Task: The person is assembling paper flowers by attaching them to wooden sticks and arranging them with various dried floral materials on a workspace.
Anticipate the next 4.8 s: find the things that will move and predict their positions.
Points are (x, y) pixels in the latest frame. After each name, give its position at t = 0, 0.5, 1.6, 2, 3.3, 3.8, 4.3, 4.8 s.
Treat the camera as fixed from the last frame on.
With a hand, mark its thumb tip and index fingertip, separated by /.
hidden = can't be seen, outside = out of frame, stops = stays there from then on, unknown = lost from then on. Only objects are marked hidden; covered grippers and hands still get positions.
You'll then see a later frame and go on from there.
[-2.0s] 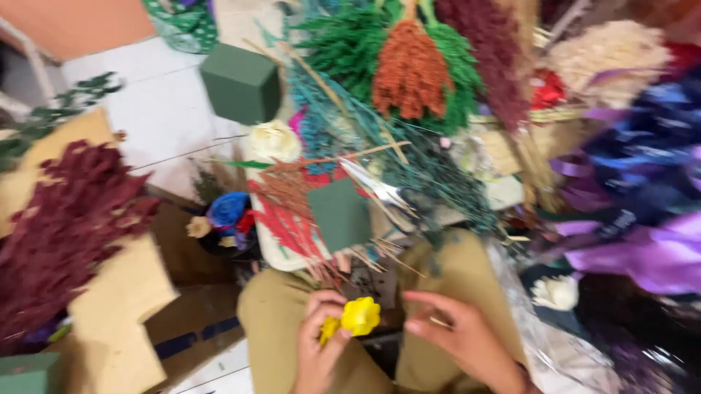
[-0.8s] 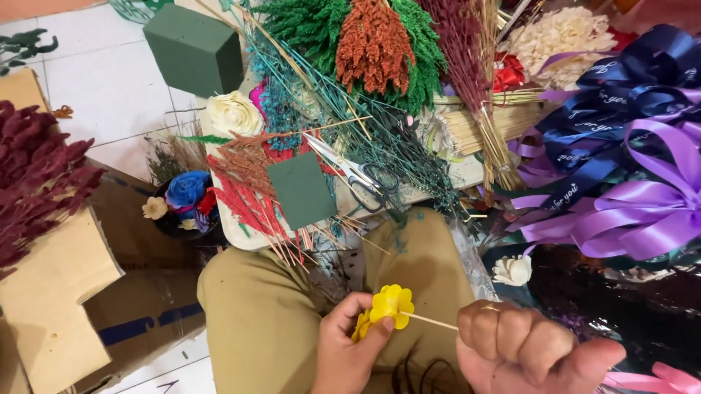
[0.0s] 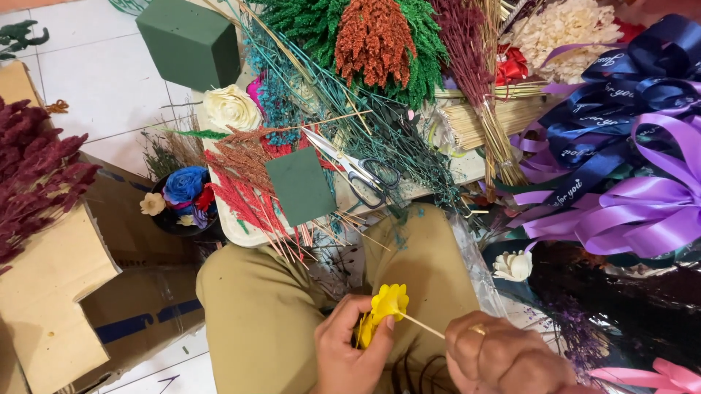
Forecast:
yellow paper flower: (390, 303) (367, 284) (344, 335) (347, 347) (294, 134) (284, 112) stops
yellow paper flower: (366, 329) (346, 313) (350, 291) (349, 291) (320, 289) (328, 290) (340, 268) (328, 285)
thin wooden stick: (440, 335) (462, 326) (422, 344) (422, 353) (331, 149) (335, 127) stops
thin wooden stick: hidden hidden hidden hidden hidden hidden (346, 256) (339, 282)
left hand: (389, 315)/(383, 310) (368, 298)/(361, 292) (352, 264)/(362, 266) (362, 278)/(370, 281) (334, 287)/(331, 271) (335, 293)/(340, 278) (357, 255)/(366, 266) (348, 276)/(349, 293)
right hand: (596, 390)/outside (554, 385)/(506, 320) (399, 355)/(382, 344) (387, 357)/(392, 359) (330, 143)/(313, 127) (361, 193)/(351, 179) (374, 299)/(369, 278) (393, 268)/(386, 263)

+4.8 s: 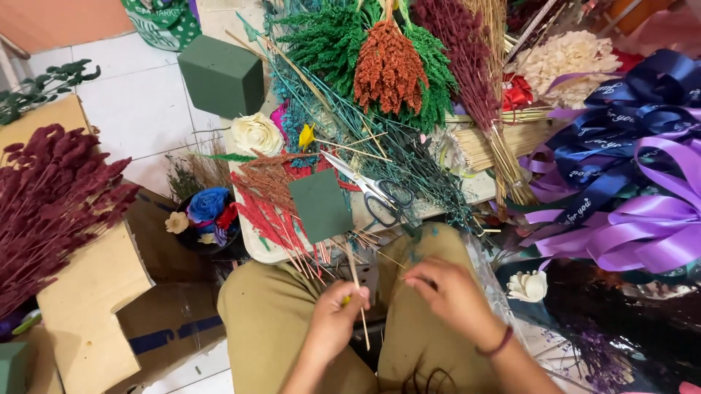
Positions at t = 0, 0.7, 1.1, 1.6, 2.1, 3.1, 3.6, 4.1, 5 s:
yellow paper flower: (346, 300) (326, 249) (322, 202) (375, 257) (350, 284) (361, 309) (371, 310) (371, 303) (373, 341)
thin wooden stick: (358, 295) (340, 241) (348, 136) stops
thin wooden stick: hidden hidden (407, 213) (414, 259) (406, 287) (397, 323) (404, 326) (408, 316) (398, 342)
left hand: (365, 291)/(366, 308) (354, 235)/(345, 256) (306, 159)/(337, 167) (372, 247)/(375, 243) (328, 254)/(356, 271) (360, 302)/(378, 312) (373, 319)/(389, 318) (353, 304)/(398, 295) (378, 363)/(424, 290)
right hand: (409, 283)/(403, 279) (368, 181)/(373, 184) (420, 224)/(419, 227) (387, 274)/(392, 262) (396, 311)/(400, 280) (413, 338)/(397, 304) (424, 338)/(411, 312) (409, 334)/(404, 295) (426, 353)/(411, 346)

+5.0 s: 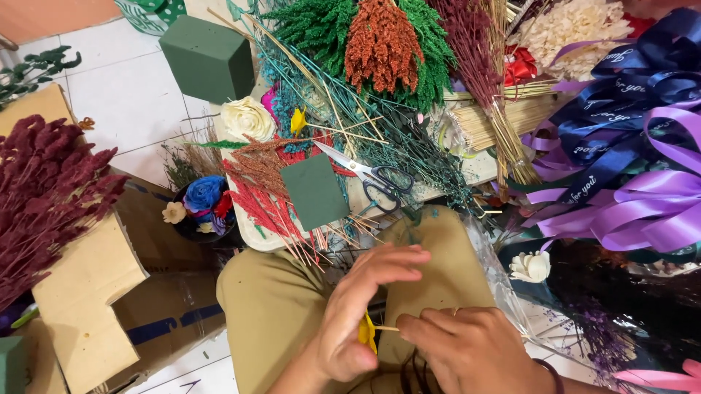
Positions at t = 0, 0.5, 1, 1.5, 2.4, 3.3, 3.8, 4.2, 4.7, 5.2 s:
yellow paper flower: (367, 331) (357, 319) (361, 314) (366, 305) (352, 296) (349, 324) (344, 322) (366, 284) (365, 117) (334, 112)
thin wooden stick: (394, 329) (390, 321) (393, 316) (385, 309) (373, 299) (373, 330) (371, 327) (359, 263) (346, 197) (335, 138)
left hand: (365, 358)/(417, 278) (322, 345)/(370, 253) (363, 326)/(356, 291) (375, 314)/(359, 287) (349, 287)/(347, 268) (339, 361)/(409, 277) (328, 343)/(385, 256) (291, 282)/(325, 223) (278, 283)/(254, 269) (278, 274)/(259, 261)
right hand: (423, 339)/(408, 333) (412, 325)/(393, 318) (391, 325)/(388, 297) (381, 309)/(383, 309) (398, 314)/(374, 300) (380, 332)/(365, 339) (379, 333)/(371, 334) (392, 300)/(378, 295) (373, 145)/(368, 145) (373, 158)/(370, 139)

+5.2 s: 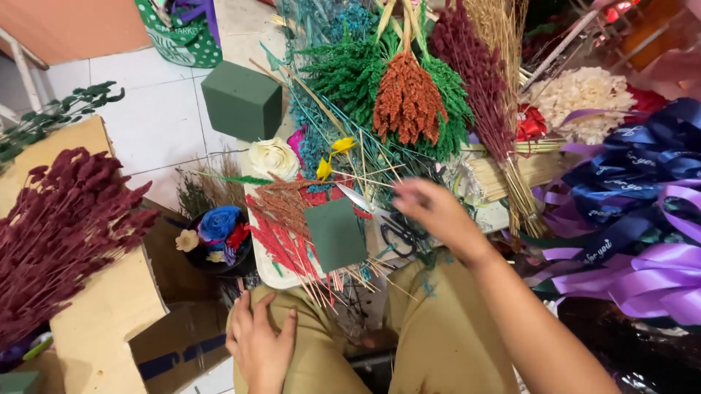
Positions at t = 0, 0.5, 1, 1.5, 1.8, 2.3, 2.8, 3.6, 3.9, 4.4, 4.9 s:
left hand: (291, 312)/(272, 297) (265, 291)/(254, 292) (264, 287)/(259, 292) (280, 341)/(247, 306) outside/(358, 377) (473, 336)/(460, 301) outside/(401, 354) (374, 362)/(375, 358) (277, 366)/(271, 357) outside outside
right hand: (397, 206)/(393, 187) (481, 350)/(502, 323) (455, 353)/(489, 309) (471, 308)/(483, 273) (456, 307)/(467, 271) (516, 339)/(529, 313) (440, 337)/(446, 314) (419, 356)/(412, 334) (440, 308)/(438, 300) (407, 342)/(442, 329) outside/(407, 352)

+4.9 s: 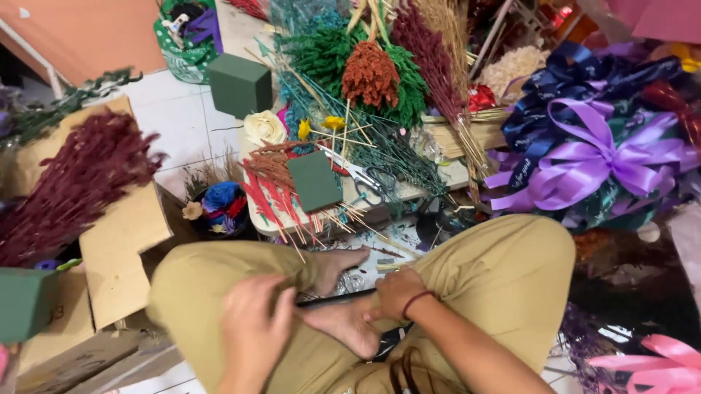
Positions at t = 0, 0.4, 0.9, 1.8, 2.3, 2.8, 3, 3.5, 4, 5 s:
orange paper flower: hidden hidden hidden hidden hidden hidden hidden (202, 211) (214, 198) (272, 164)
left hand: (289, 294)/(285, 285) (319, 276)/(318, 270) (216, 236)/(209, 226) (192, 213)/(175, 221) (201, 213)/(187, 214) (194, 230)/(184, 227) (207, 217)/(197, 218) (200, 207)/(196, 217) (214, 203)/(215, 205) (263, 169)/(267, 173)
right hand: (362, 319)/(382, 289) (368, 319)/(385, 293) (378, 304)/(381, 288) (374, 297)/(380, 298) stops

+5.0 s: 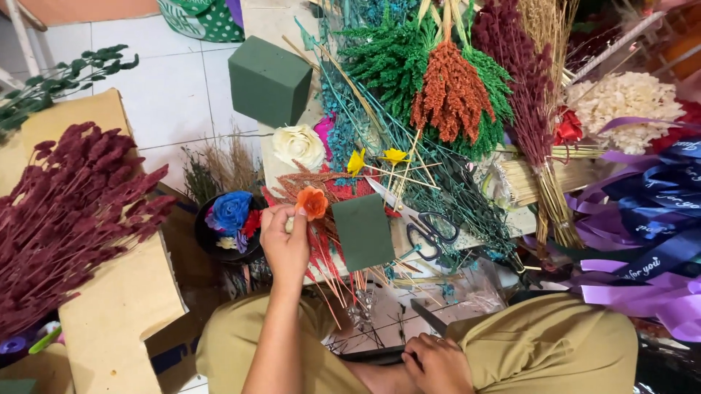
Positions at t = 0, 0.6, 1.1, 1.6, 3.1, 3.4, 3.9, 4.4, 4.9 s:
orange paper flower: (311, 202) (313, 192) (225, 216) (205, 232) hidden hidden (240, 247) (274, 241) (301, 239)
left hand: (300, 210)/(304, 214) (305, 201)/(307, 206) (214, 223)/(217, 228) (187, 230)/(197, 218) (250, 260)/(249, 251) (250, 267)/(245, 257) (245, 239)/(238, 246) (269, 239)/(263, 211) (295, 232)/(287, 222)

